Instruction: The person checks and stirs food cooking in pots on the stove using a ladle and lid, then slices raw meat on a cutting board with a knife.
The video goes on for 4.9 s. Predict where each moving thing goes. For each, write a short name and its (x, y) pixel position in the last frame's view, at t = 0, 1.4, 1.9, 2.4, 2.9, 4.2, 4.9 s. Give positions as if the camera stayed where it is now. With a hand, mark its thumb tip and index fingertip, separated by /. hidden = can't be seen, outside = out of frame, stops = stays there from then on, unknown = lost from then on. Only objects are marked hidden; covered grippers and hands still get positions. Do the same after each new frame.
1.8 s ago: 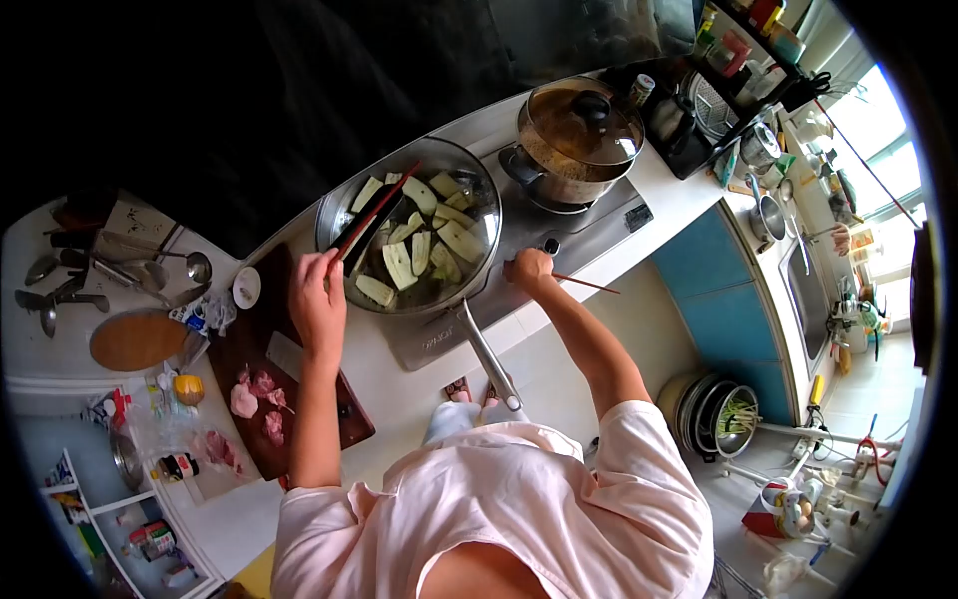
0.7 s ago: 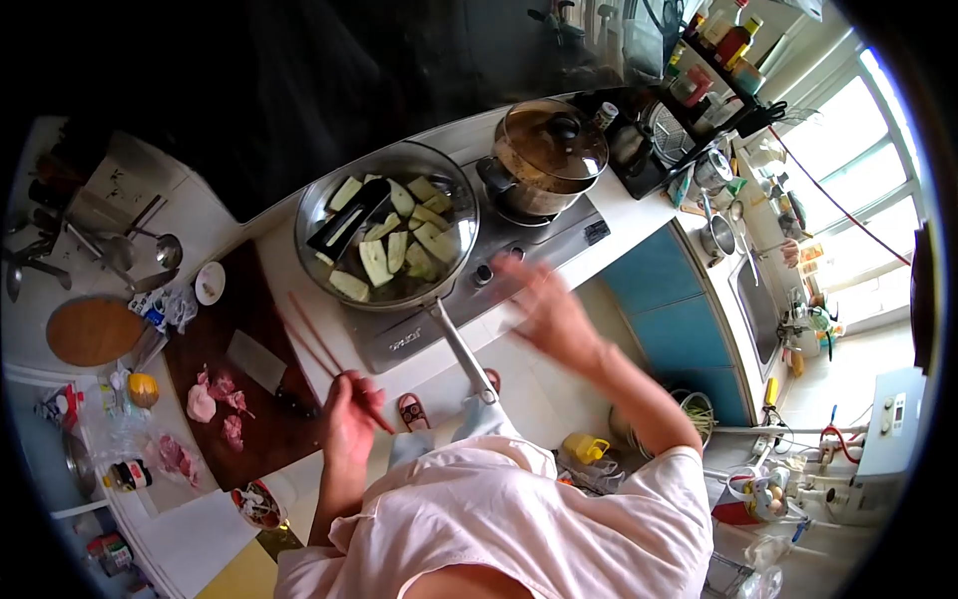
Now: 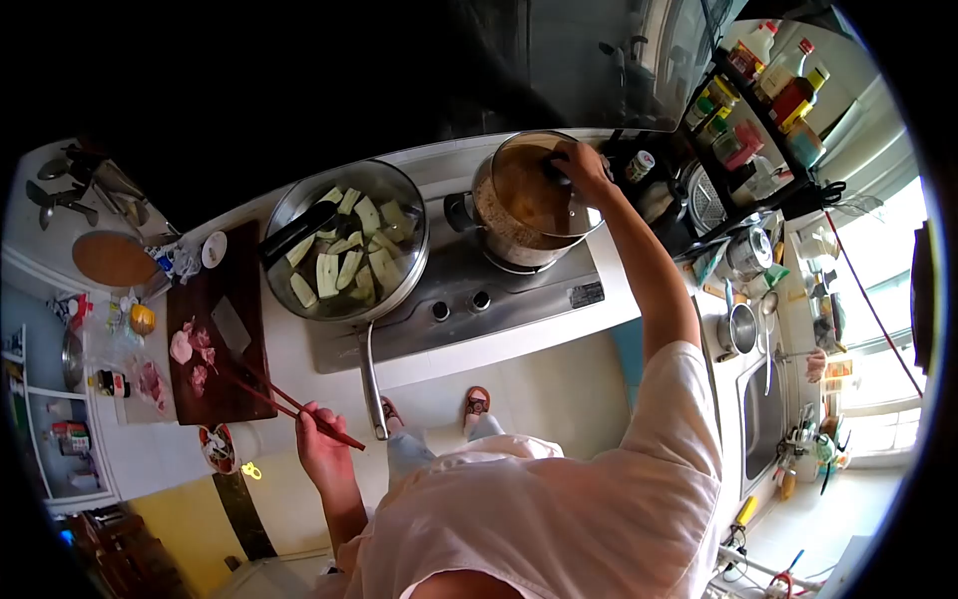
pair of red-brown chopsticks: (292, 407) (637, 316) (640, 314) (583, 318) (475, 343) (469, 317) (476, 321)
amber glass pot lid with black knob: (548, 183) (610, 272) stops
steel soup ladle: (768, 337) (768, 337) (778, 332) (701, 260) (545, 178) (542, 228) (567, 180)
left hand: (299, 412)/(311, 402) (636, 352)/(636, 355) (639, 350)/(637, 352) (587, 361)/(590, 361) (495, 386)/(503, 384) (492, 360)/(498, 358) (497, 363)/(503, 362)
right hand: (553, 162)/(557, 152) (760, 334)/(769, 324) (777, 363)/(775, 367) (756, 326)/(744, 319) (600, 201)/(585, 189) (598, 241)/(597, 249) (626, 224)/(617, 214)

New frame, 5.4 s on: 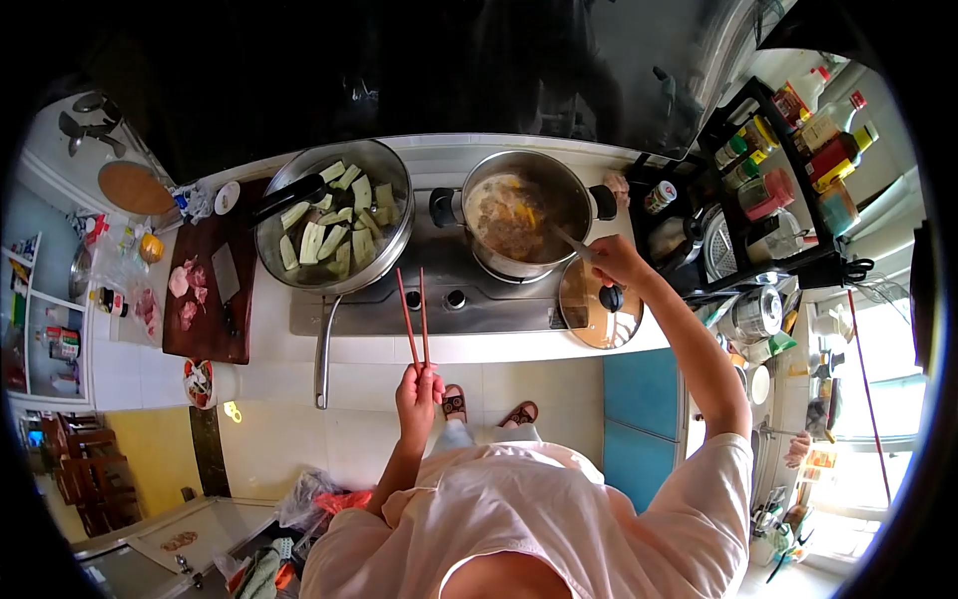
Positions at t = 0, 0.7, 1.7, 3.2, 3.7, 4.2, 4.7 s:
steel soup ladle: (557, 231) (538, 232) (584, 229) (574, 200) (549, 231) (534, 254) (543, 211)
right hand: (590, 258)/(592, 266) (588, 262)/(587, 267) (621, 243)/(626, 245) (610, 261)/(609, 251) (574, 255)/(579, 266) (589, 271)/(579, 277) (600, 268)/(601, 276)

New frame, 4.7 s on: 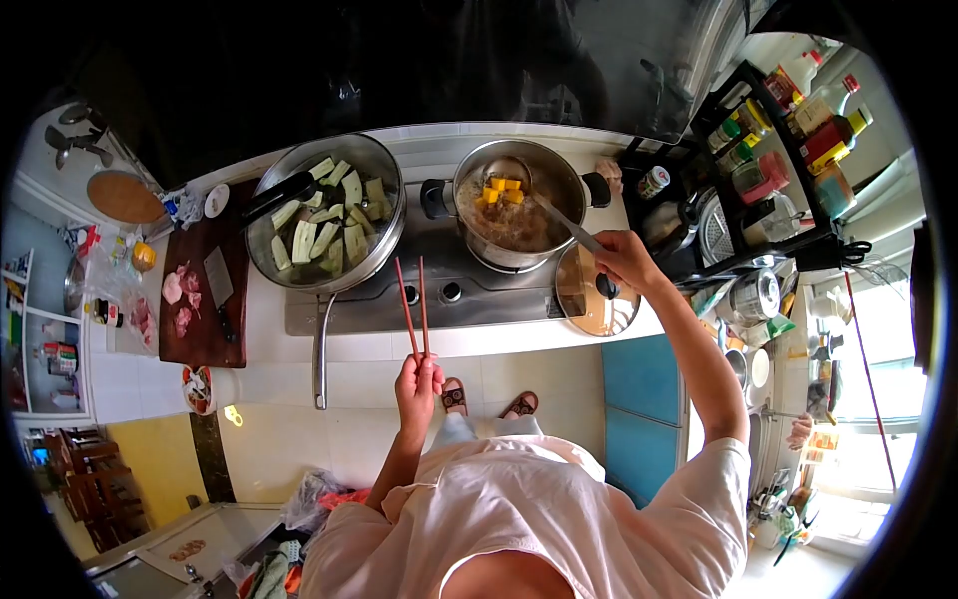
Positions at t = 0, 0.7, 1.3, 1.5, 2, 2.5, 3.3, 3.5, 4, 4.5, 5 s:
pair of red-brown chopsticks: (416, 313) (412, 316) (410, 315) (409, 313) (424, 309) (458, 307) (627, 328) (648, 338) (647, 341) (627, 335) (523, 364)
steel soup ladle: (537, 199) (577, 204) (529, 233) (528, 219) (554, 197) (571, 215) (769, 390) (756, 393) (755, 380) stops
left hand: (428, 359)/(436, 360) (425, 361)/(432, 362) (421, 362)/(429, 362) (421, 360)/(429, 361) (433, 355)/(441, 356) (464, 355)/(471, 356) (613, 369)/(613, 372) (634, 378)/(633, 381) (638, 382)/(636, 383) (620, 379)/(620, 379) (537, 408)/(539, 405)
right hand: (597, 255)/(599, 263) (614, 234)/(613, 231) (582, 245)/(577, 254) (582, 247)/(575, 254) (608, 266)/(605, 255) (621, 290)/(619, 266) (749, 448)/(746, 444) (744, 420)/(742, 420) (747, 409)/(739, 407) (765, 392)/(767, 388) (610, 283)/(618, 267)

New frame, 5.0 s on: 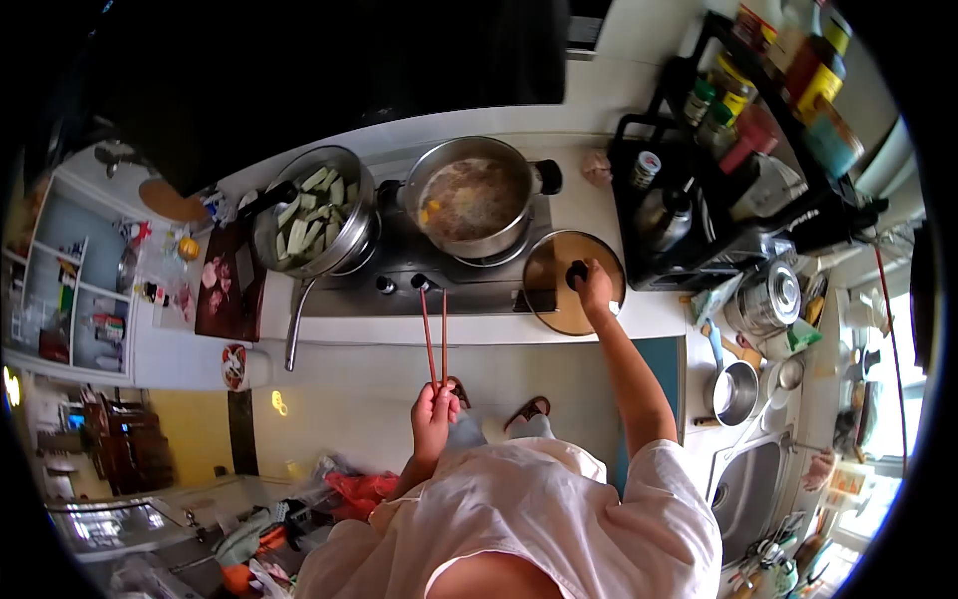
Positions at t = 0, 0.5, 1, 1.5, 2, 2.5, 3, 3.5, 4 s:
pair of red-brown chopsticks: (437, 344) (362, 323) (321, 322) (319, 319) (287, 328) (211, 338) (191, 334) (199, 285) (174, 225)
amber glass pot lid with black knob: (573, 282) (577, 272) (471, 186) stops
black stove knob: (421, 282) (421, 282) (421, 282) (421, 282) (424, 279) (401, 283) (391, 284) (391, 284) hidden
left hand: (446, 390)/(453, 388) (366, 365)/(373, 366) (322, 361)/(328, 362) (317, 357)/(323, 358) (292, 369)/(299, 366) (225, 365)/(230, 361) (196, 347)/(200, 345) (195, 309)/(201, 304) (177, 253)/(178, 245)
right hand: (576, 276)/(586, 259) (568, 250)/(574, 234) (458, 159)/(463, 148) (452, 163)/(458, 149) (405, 288)/(423, 278) (391, 279)/(393, 257) (217, 344)/(217, 337) (198, 303)/(202, 301) (166, 241)/(170, 237)

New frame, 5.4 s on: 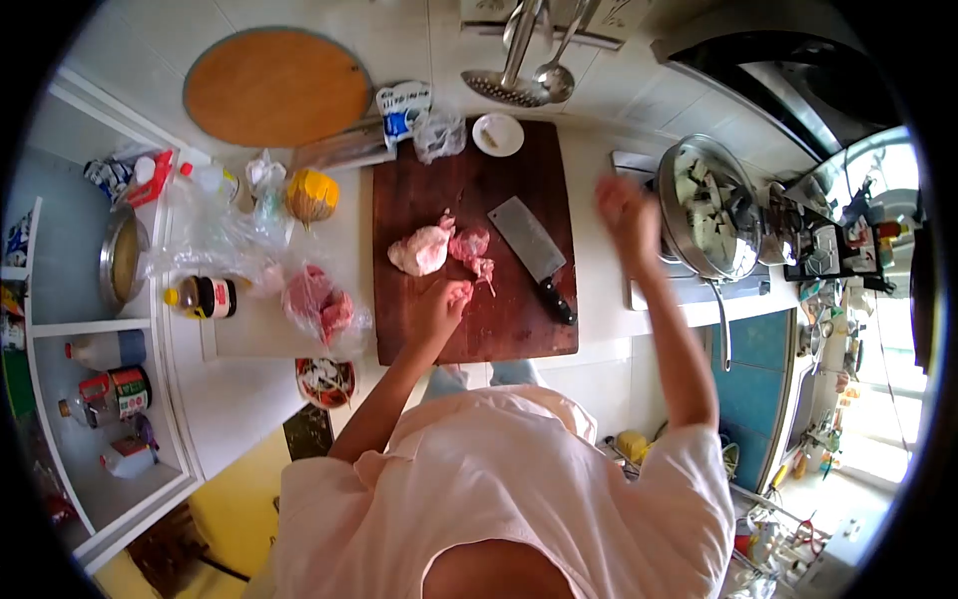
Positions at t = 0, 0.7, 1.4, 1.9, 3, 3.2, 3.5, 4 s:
cleaver with black handle: (533, 252) (562, 248) (556, 303) (572, 308) (582, 316) (579, 316) (561, 313) (531, 309)
thick chunk of red meat: (472, 247) (472, 247) (472, 245) (503, 264) (521, 277) stops
left hand: (465, 297)/(460, 286) (505, 268)/(503, 267) (488, 268)/(488, 265) (508, 254)/(507, 254) (529, 262)/(526, 256) (530, 261)/(530, 249) (466, 294)/(459, 270) (464, 308)/(459, 303)
right hand: (599, 197)/(603, 184) (575, 291)/(580, 274) (567, 345)/(568, 343) (577, 350)/(578, 348) (584, 359)/(587, 351) (583, 358)/(586, 351) (578, 359)/(580, 346) (552, 346)/(555, 336)

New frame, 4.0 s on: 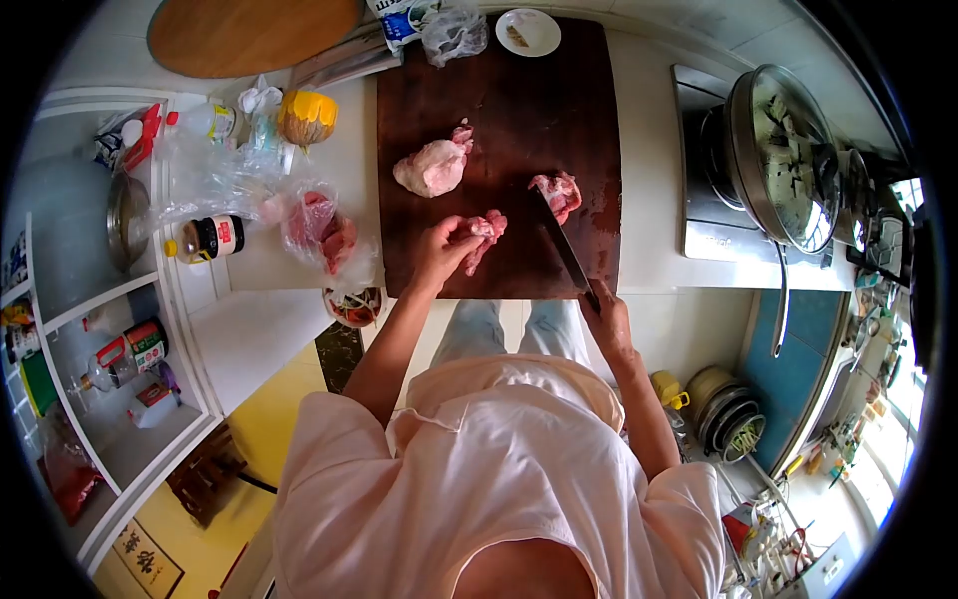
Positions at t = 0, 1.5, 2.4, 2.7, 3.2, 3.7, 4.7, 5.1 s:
cleaver with black handle: (561, 246) (508, 265) (502, 255) (485, 238) (507, 246) (534, 266) (527, 269) (517, 270)
right hand: (582, 296)/(587, 283) (538, 318)/(541, 298) (536, 300)/(540, 288) (532, 289)/(535, 280) (543, 297)/(550, 289) (558, 317)/(565, 300) (554, 323)/(564, 318) (552, 322)/(561, 314)

